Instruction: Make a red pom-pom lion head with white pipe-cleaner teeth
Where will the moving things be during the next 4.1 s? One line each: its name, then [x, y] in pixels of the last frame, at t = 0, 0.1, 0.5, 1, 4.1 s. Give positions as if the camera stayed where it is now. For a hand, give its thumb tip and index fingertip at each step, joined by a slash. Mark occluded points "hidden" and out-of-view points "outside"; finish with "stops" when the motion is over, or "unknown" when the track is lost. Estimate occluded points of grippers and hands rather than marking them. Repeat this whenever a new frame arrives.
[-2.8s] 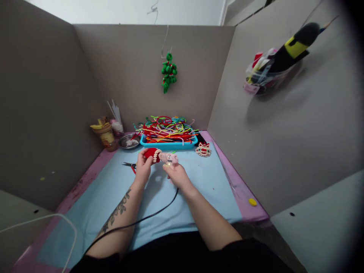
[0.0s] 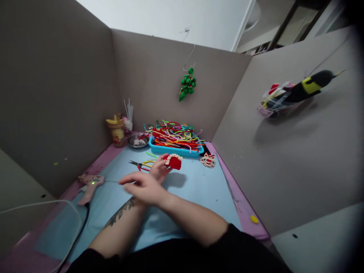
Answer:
left hand: [167, 160]/[167, 155] [170, 162]/[168, 155] [177, 170]/[176, 161] [180, 174]/[178, 163] [162, 160]/[163, 158]
right hand: [123, 186]/[120, 186] [165, 168]/[163, 170] [185, 168]/[185, 167] [186, 167]/[185, 168] [184, 167]/[184, 165]

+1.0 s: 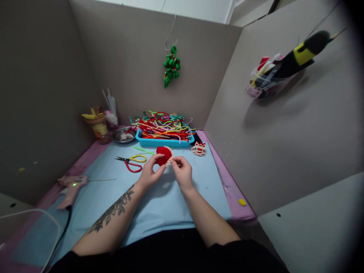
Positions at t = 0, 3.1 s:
red round piece with white teeth: [164, 155] [155, 159]
left hand: [166, 167]/[164, 157] [148, 155]/[149, 152]

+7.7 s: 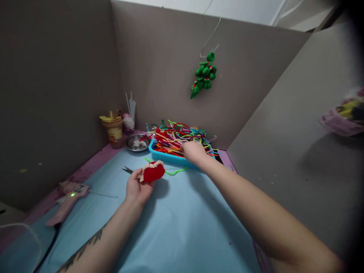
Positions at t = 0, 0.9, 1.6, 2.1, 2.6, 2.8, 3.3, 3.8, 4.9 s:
red round piece with white teeth: [152, 172] [157, 171] [163, 177] [172, 183] [186, 192] stops
cream white pipe cleaner: hidden [182, 129] [186, 104] [201, 101] [205, 152] [167, 211] [147, 194] [136, 187] [143, 193]
yellow pipe cleaner: hidden hidden hidden [203, 171] [203, 171] [203, 171] [205, 170] [172, 135] [196, 152]
left hand: [144, 171]/[145, 165] [149, 171]/[152, 167] [156, 176]/[159, 171] [164, 178]/[166, 174] [165, 184]/[162, 174] [169, 183]/[168, 177] [160, 177]/[159, 177] [145, 168]/[145, 169] [147, 176]/[151, 174]
right hand: [183, 153]/[181, 154] [179, 126]/[181, 125] [192, 85]/[191, 88] [213, 96]/[210, 97] [240, 143]/[241, 144] [205, 177]/[208, 177] [189, 158]/[186, 153] [179, 143]/[175, 139] [229, 167]/[228, 170]

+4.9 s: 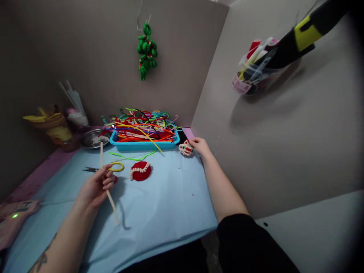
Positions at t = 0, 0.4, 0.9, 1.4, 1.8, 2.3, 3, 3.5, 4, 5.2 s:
red and white lion head: [187, 149] [169, 153] [149, 156] [143, 157] [143, 157] [144, 157] [141, 150] [141, 150] [143, 150] [151, 157]
cream white pipe cleaner: [106, 187] [146, 178] [141, 180] [136, 175] [136, 174] [136, 174] [142, 179] stops
left hand: [108, 170]/[111, 166] [160, 165]/[159, 162] [151, 160]/[149, 163] [151, 165]/[148, 163] [151, 165]/[148, 161] [150, 164]/[147, 166] [135, 159]/[133, 162] [137, 159]/[137, 158] [138, 160]/[138, 159] [152, 164]/[149, 165]
right hand: [188, 142]/[188, 144] [176, 140]/[175, 142] [159, 147]/[159, 144] [154, 158]/[149, 158] [154, 158]/[151, 159] [150, 157]/[151, 160] [149, 159]/[151, 143] [150, 160]/[151, 146] [151, 155]/[153, 146] [155, 148]/[156, 149]

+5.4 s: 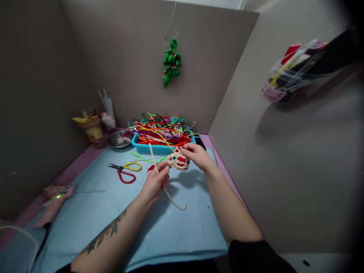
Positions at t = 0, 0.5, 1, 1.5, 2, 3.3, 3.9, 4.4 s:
red and white lion head: [179, 160] [202, 157] stops
cream white pipe cleaner: [161, 181] [163, 181] [154, 176] [144, 177] [121, 170] [130, 162] [144, 177] [142, 178]
thin translucent stick: hidden hidden hidden hidden hidden hidden [177, 161] [168, 168]
lime green pipe cleaner: [150, 160] [150, 160] [150, 160] [150, 160] [150, 160] [155, 147] [164, 163] [164, 163]
left hand: [171, 167]/[169, 164] [161, 162]/[165, 163] [141, 160]/[144, 163] [139, 173]/[134, 162] [126, 168]/[128, 166] [133, 162]/[134, 164] [149, 179]/[152, 176] [150, 182]/[151, 178]
right hand: [182, 151]/[184, 154] [205, 153]/[203, 152] [166, 180]/[157, 166] [154, 180]/[152, 186] [152, 159]/[150, 160] [168, 157]/[163, 155] [172, 168]/[170, 164] [170, 175]/[165, 174]

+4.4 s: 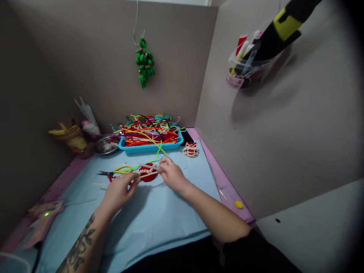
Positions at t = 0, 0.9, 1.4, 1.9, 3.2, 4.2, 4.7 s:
cream white pipe cleaner: [131, 180] [121, 194] [124, 196] [122, 198] [122, 198] [112, 193] [123, 201]
thin translucent stick: [156, 166] [151, 165] [145, 169] [147, 176] [145, 176] [146, 167] [146, 163]
left hand: [139, 182]/[141, 179] [147, 178]/[148, 175] [151, 178]/[151, 183] [146, 176]/[146, 183] [151, 181]/[152, 183] [148, 182]/[151, 181] [154, 178]/[155, 176]
right hand: [159, 172]/[154, 172] [158, 170]/[152, 168] [153, 177]/[149, 171] [150, 182]/[149, 178] [152, 179]/[153, 179] [155, 179]/[155, 182] [156, 170]/[158, 173]

